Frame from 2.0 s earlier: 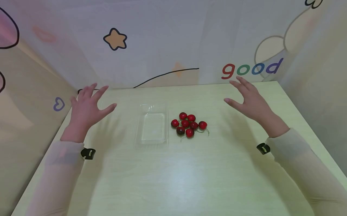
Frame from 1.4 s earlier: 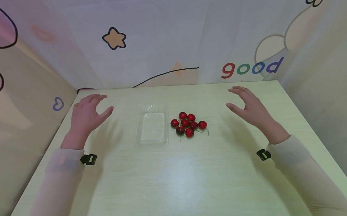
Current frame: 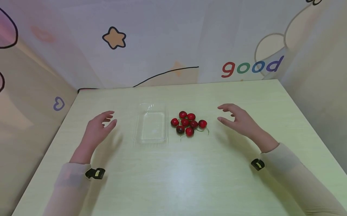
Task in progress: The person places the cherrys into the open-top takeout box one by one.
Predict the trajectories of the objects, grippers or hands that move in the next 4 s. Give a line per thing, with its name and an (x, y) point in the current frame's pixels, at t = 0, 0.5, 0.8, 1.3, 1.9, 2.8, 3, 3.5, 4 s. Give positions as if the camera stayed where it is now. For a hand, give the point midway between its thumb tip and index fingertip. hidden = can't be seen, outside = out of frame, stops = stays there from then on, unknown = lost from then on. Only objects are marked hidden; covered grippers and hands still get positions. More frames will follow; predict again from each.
left hand: (121, 116) (125, 119) (128, 121) (134, 126) (137, 128) stops
right hand: (217, 113) (212, 118) (210, 119) (206, 122) (203, 121) (201, 122) (201, 123) (201, 122) (202, 120)

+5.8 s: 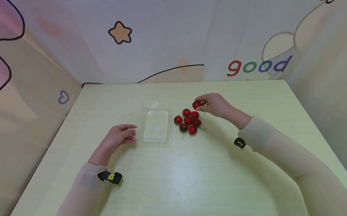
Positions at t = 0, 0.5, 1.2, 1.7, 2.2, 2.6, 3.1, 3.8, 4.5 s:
red cherry: (197, 105) (192, 103) (183, 99) (173, 99) (164, 100) (158, 102) (154, 105) (151, 111) (151, 113)
right hand: (197, 105) (193, 103) (184, 100) (174, 100) (166, 101) (160, 103) (156, 105) (153, 111) (154, 113)

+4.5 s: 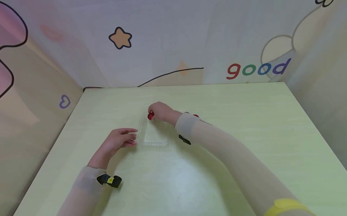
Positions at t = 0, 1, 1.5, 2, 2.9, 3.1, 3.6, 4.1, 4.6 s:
right hand: (154, 116) (154, 116) (154, 117) (154, 117) (156, 114) (157, 114) (160, 112) (168, 110) (174, 111)

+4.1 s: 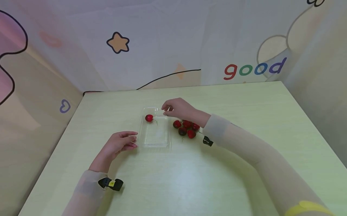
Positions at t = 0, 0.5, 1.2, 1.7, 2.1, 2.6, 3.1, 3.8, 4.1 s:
right hand: (166, 112) (172, 113) (182, 122) (187, 128) (189, 132) (190, 135) (190, 136) (190, 136) (189, 134)

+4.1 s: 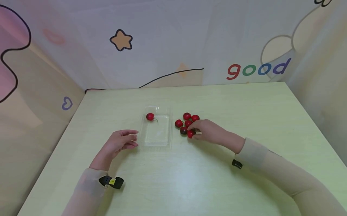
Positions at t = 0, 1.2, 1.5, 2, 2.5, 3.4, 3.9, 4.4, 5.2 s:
red cherry: (191, 134) (180, 119) (177, 117) (171, 114) (165, 113) (160, 114) (161, 115) (162, 116) hidden
right hand: (191, 133) (182, 119) (179, 117) (172, 115) (166, 113) (163, 115) (163, 116) stops

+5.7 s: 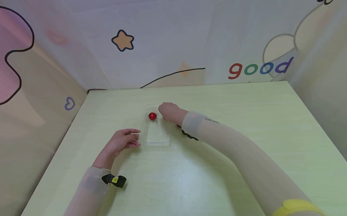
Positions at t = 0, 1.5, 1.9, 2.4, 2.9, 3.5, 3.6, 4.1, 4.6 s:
right hand: (168, 115) (165, 114) (169, 115) (177, 115) (190, 119) (198, 123) stops

